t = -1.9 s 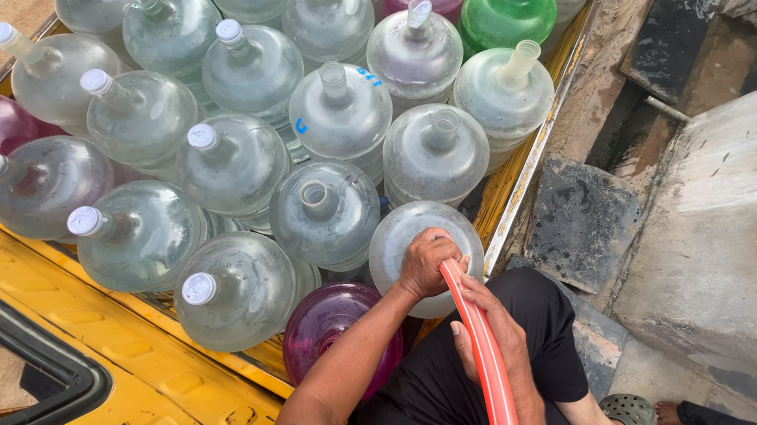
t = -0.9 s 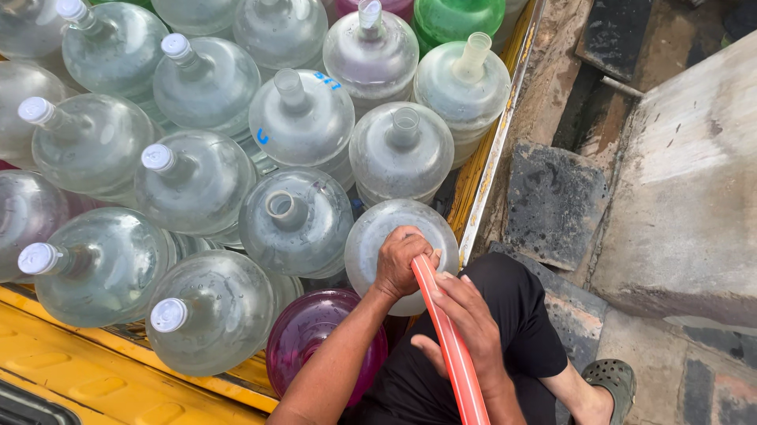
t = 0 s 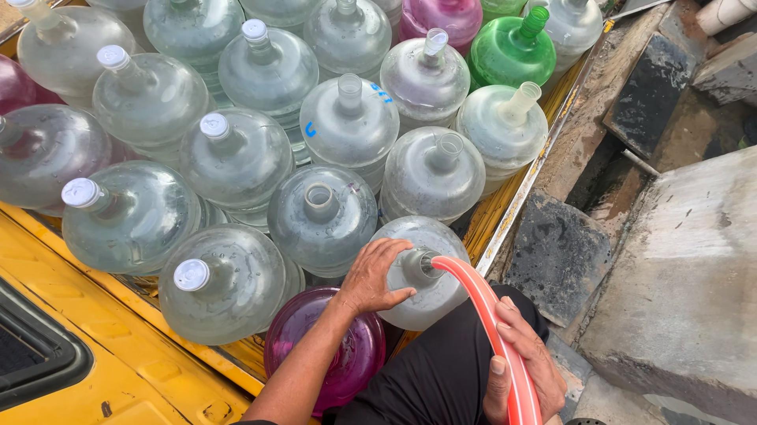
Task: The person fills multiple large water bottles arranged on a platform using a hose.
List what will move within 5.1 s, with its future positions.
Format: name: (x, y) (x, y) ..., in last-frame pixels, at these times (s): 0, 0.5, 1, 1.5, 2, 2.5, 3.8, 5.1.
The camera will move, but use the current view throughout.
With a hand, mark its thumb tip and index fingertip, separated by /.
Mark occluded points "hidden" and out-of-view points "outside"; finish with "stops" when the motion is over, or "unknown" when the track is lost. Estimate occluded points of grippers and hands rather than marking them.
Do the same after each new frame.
orange hose with white stripes: (497, 321) (476, 352) (477, 363) stops
left hand: (411, 292)/(410, 244) (476, 285)/(454, 282) (469, 282)/(451, 281) stops
right hand: (498, 347)/(504, 324) (460, 334)/(469, 314) (459, 327)/(464, 308) (459, 329)/(464, 312) (457, 331)/(462, 310) (451, 331)/(460, 309) (455, 325)/(464, 305) (452, 336)/(466, 308)

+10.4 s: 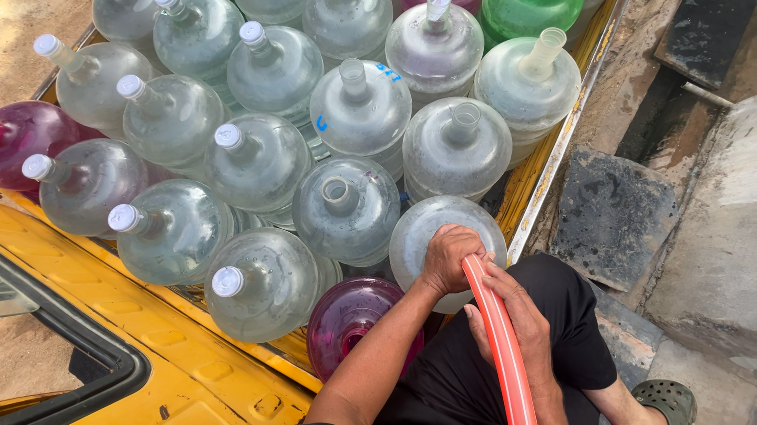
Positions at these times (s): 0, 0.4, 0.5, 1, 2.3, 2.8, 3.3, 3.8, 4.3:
orange hose with white stripes: (500, 335) (501, 336) (500, 335) (501, 336) (525, 313) (540, 312) (548, 308) (546, 302) (528, 315)
left hand: (493, 256)/(475, 260) (492, 256)/(475, 258) (493, 256)/(475, 258) (493, 255)/(475, 259) (438, 273)/(445, 219) (433, 274)/(438, 222) (425, 267)/(424, 216) (415, 263)/(413, 211) (413, 262)/(411, 215)
right hand: (468, 308)/(485, 278) (467, 307)/(485, 277) (466, 308)/(485, 277) (466, 303)/(485, 275) (503, 312)/(525, 279) (522, 320)/(547, 293) (534, 327)/(562, 304) (534, 323)/(561, 300) (505, 304)/(522, 277)

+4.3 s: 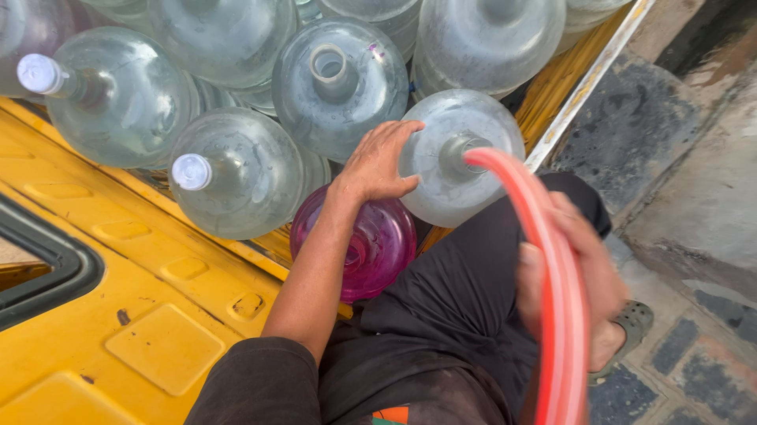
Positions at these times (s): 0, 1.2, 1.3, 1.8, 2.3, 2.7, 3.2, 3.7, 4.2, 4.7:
orange hose with white stripes: (558, 262) (504, 273) (506, 257) (498, 263) (491, 262) (451, 256) (471, 261) (504, 265) stops
left hand: (413, 180)/(420, 124) (499, 168)/(480, 171) (500, 165)/(482, 169) (497, 171)/(478, 174) (495, 167)/(473, 172) (500, 161)/(484, 165) (488, 175)/(482, 178) (497, 162)/(477, 169) stops
right hand: (533, 246)/(560, 216) (507, 230)/(512, 245) (507, 235)/(513, 250) (481, 239)/(488, 232) (480, 236)/(485, 234) (435, 188)/(456, 190) (457, 190)/(470, 194) (487, 236)/(490, 239) (480, 240)/(488, 237) (481, 234)/(493, 226)

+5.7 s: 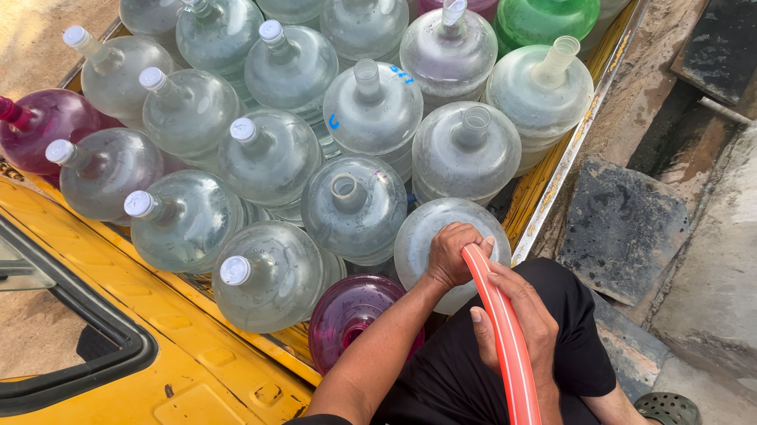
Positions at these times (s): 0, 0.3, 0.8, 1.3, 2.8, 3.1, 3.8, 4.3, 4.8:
orange hose with white stripes: (505, 329) (509, 330) (511, 324) (513, 324) (498, 319) (490, 339) (489, 343) (500, 350) (484, 332)
left hand: (491, 242)/(475, 250) (494, 242)/(477, 251) (494, 243)/(478, 251) (496, 244)/(479, 251) (462, 268)/(461, 224) (479, 251)/(461, 248) stops

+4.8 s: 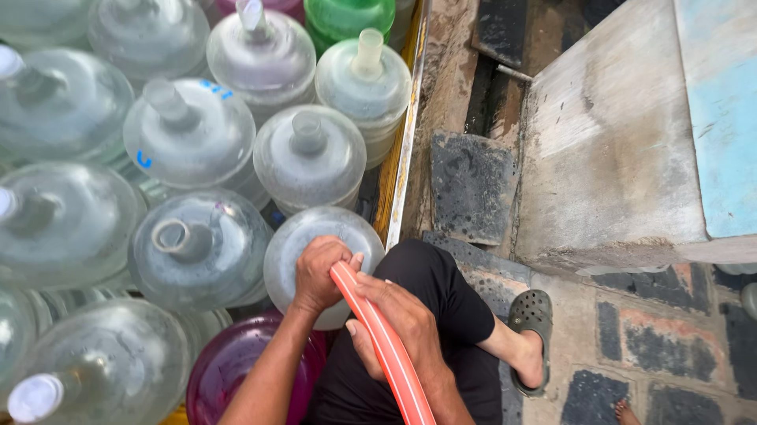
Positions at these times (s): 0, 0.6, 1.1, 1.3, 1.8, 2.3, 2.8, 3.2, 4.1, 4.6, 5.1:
orange hose with white stripes: (386, 340) (387, 318) (398, 328) (398, 331) (386, 334) (388, 339) (391, 337) (385, 319) (385, 320) (393, 343) (380, 322)
left hand: (361, 257)/(344, 263) (328, 296)/(313, 252) (371, 274)/(354, 271) (371, 269)/(352, 277) (369, 266)/(352, 276) (369, 265)/(352, 275) (370, 268)/(354, 275) (367, 266)/(352, 277) (369, 265)/(353, 276) (367, 269)/(351, 280) (363, 265)/(346, 278)
right hand: (352, 326)/(357, 287) (385, 330)/(384, 297) (380, 336)/(380, 303) (375, 338)/(375, 303) (368, 369)/(376, 339) (375, 361)/(372, 348) (378, 363)/(377, 339) (384, 347)/(385, 324) (381, 350)/(385, 320) (376, 367)/(376, 328) (374, 351)/(375, 322)

